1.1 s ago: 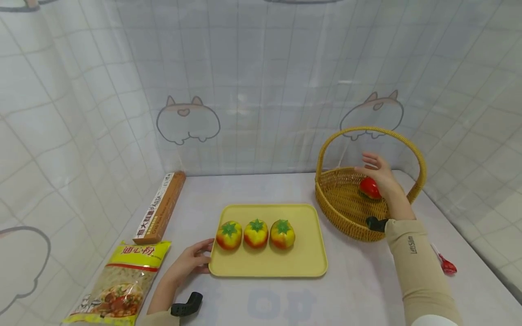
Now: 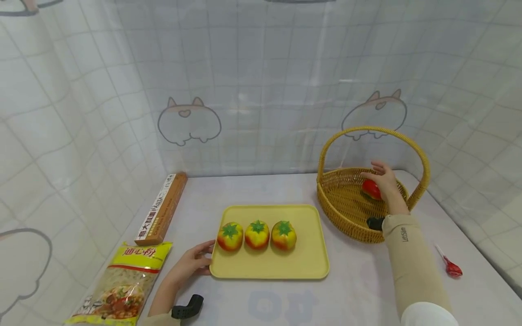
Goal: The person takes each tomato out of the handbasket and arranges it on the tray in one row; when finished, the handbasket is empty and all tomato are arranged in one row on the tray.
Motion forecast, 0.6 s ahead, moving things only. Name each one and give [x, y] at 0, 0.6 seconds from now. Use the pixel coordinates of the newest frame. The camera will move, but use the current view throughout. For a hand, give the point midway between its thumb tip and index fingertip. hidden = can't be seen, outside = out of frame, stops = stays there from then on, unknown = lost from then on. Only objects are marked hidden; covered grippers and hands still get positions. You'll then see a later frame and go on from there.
right hand: [363, 165] [364, 176]

